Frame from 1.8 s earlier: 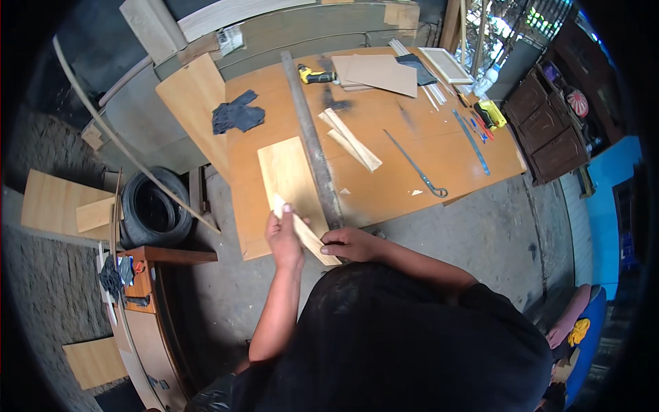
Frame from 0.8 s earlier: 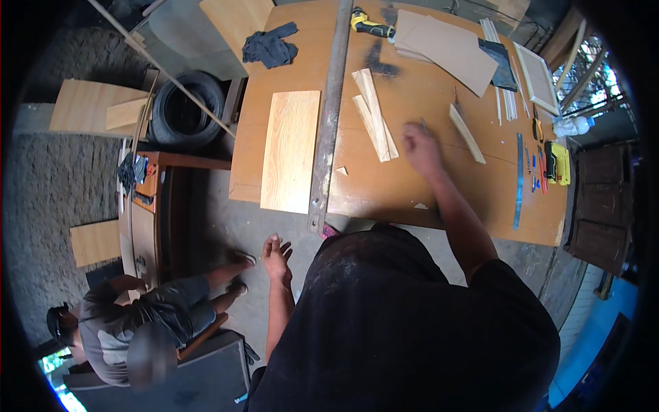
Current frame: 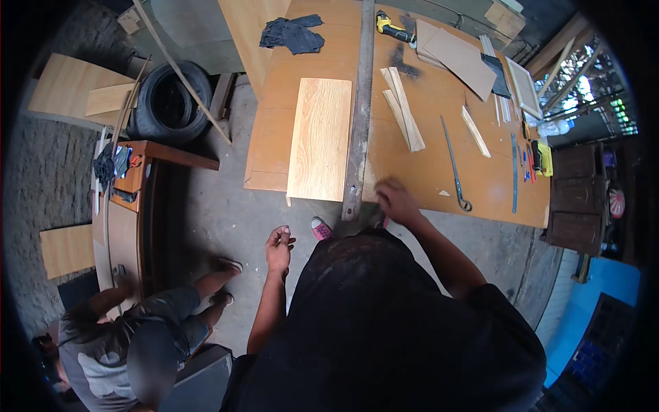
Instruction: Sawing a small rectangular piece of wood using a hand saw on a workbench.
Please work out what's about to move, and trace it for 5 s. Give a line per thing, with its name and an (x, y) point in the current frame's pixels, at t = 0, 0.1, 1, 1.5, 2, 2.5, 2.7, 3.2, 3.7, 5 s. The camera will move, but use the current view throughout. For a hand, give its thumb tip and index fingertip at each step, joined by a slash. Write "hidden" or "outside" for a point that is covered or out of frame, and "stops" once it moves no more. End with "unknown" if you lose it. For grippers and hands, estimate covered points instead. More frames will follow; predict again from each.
long pale wooden strip: (405, 107) (405, 107) (405, 107) (405, 107) (403, 106) (320, 160) (319, 161) (319, 161) (296, 161) (283, 164)
left hand: (287, 228)/(288, 227) (286, 228)/(288, 228) (284, 282)/(283, 283) (306, 294)/(305, 294) (299, 268)/(297, 268) (292, 242)/(288, 240) (292, 222)/(284, 214) (338, 172)/(340, 152) (315, 169)/(320, 154) (312, 173)/(313, 157)
right hand: (379, 198)/(377, 191) (381, 181)/(378, 168) (404, 141)/(410, 122) (450, 130)/(454, 119) (406, 135)/(413, 130) (361, 168)/(359, 151) (413, 171)/(421, 154) (439, 184)/(457, 172) (439, 184)/(456, 172) (448, 184)/(461, 173)

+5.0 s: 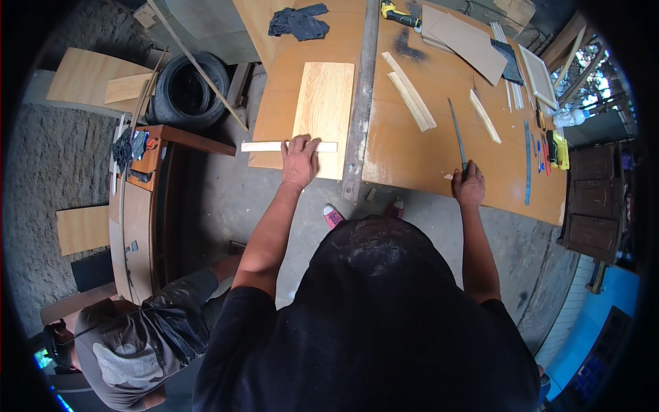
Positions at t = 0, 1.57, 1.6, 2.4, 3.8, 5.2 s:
long pale wooden strip: (289, 146) (302, 142) (304, 141) (311, 148) (305, 144) (307, 142)
narrow-bladed hand saw: (461, 147) (460, 147) (460, 147) (390, 181) (375, 178) (376, 183)
left hand: (315, 155)/(317, 139) (330, 151)/(331, 137) (333, 151)/(335, 137) (344, 157)/(345, 144) stops
right hand: (456, 170)/(470, 160) (464, 172)/(471, 166) (464, 172)/(472, 166) (397, 201)/(398, 187) (389, 215)/(385, 193) (390, 217)/(385, 194)

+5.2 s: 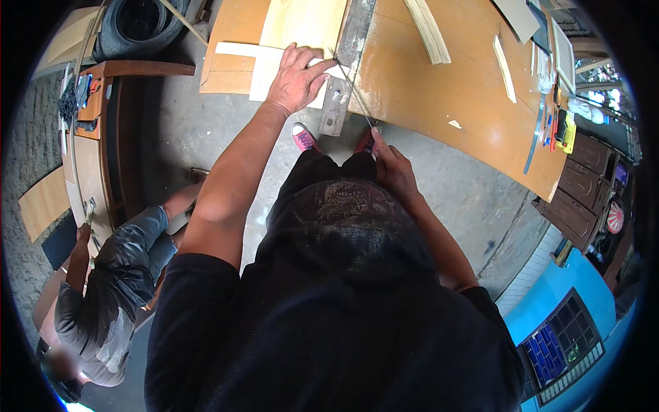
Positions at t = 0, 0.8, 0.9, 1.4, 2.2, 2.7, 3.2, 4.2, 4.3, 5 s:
narrow-bladed hand saw: (367, 115) (366, 108) (367, 110) (365, 111) (362, 106) (361, 108) (360, 106) (359, 101) (366, 112) (366, 112)

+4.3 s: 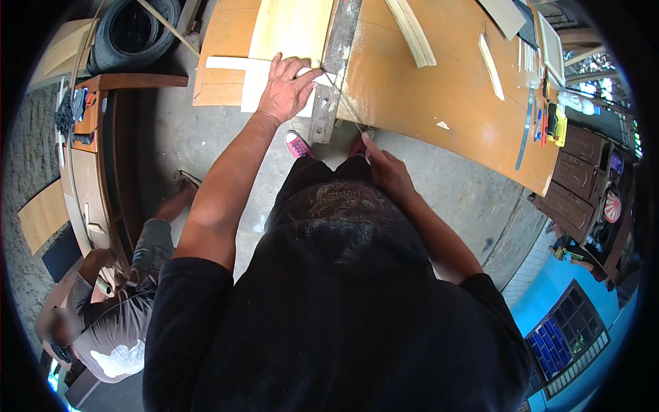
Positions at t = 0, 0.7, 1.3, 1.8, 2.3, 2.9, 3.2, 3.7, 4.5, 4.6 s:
long pale wooden strip: (268, 67) (269, 66) (270, 67) (271, 66) (272, 66) (269, 68) (269, 68) (270, 69) (269, 86) (270, 85)
narrow-bladed hand saw: (355, 118) (355, 118) (345, 100) (343, 99) (344, 97) (347, 108) (348, 109) (357, 126) stops
left hand: (313, 84)/(322, 71) (313, 85)/(323, 73) (312, 85)/(324, 73) (313, 85)/(324, 73) (313, 84)/(324, 72) (311, 85)/(322, 73) (312, 85)/(323, 72) (313, 87)/(322, 74) (316, 98)/(317, 81) (317, 98)/(317, 81)
right hand: (370, 161)/(364, 135) (370, 159)/(366, 135) (359, 140)/(355, 115) (358, 140)/(354, 116) (357, 138)/(353, 115) (360, 145)/(355, 122) (361, 148)/(357, 123) (369, 166)/(366, 142) stops

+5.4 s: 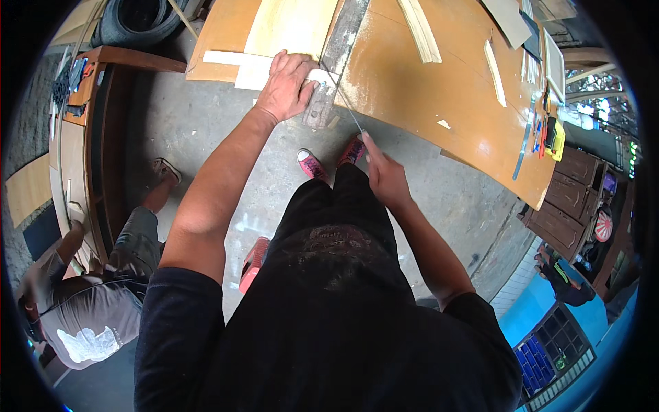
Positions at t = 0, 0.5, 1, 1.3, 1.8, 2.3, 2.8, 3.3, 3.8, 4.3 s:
narrow-bladed hand saw: (354, 117) (354, 120) (356, 122) (341, 92) (341, 92) (360, 134) (346, 109) (341, 95) (342, 92) (349, 107)
right hand: (368, 157)/(364, 132) (369, 161)/(366, 136) (371, 164)/(367, 140) (358, 138)/(353, 113) (357, 138)/(352, 112) (374, 176)/(371, 153) (360, 151)/(358, 126) (357, 138)/(354, 113) (360, 138)/(355, 116) (365, 151)/(362, 126)

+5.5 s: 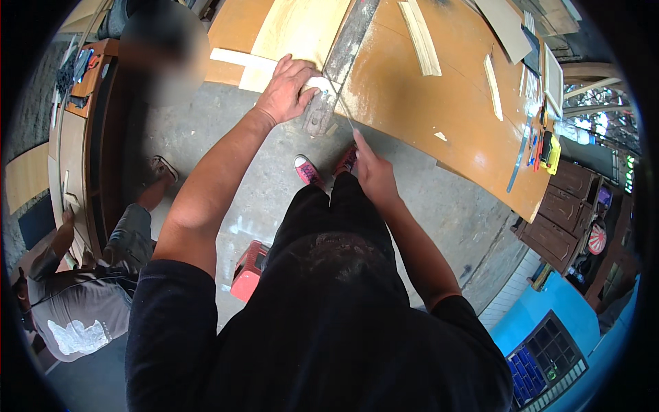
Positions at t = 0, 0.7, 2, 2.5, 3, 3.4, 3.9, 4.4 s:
narrow-bladed hand saw: (347, 114) (432, 170) (351, 118) (352, 126) (355, 136) (356, 139) (356, 137) (349, 123)
left hand: (314, 90)/(318, 75) (294, 93)/(295, 74) (320, 92)/(317, 70) stops
right hand: (359, 158)/(357, 134) (418, 203)/(424, 193) (365, 160)/(364, 135) (364, 167)/(362, 142) (365, 178)/(362, 155) (366, 179)/(365, 157) (367, 175)/(366, 152) (364, 166)/(362, 144)

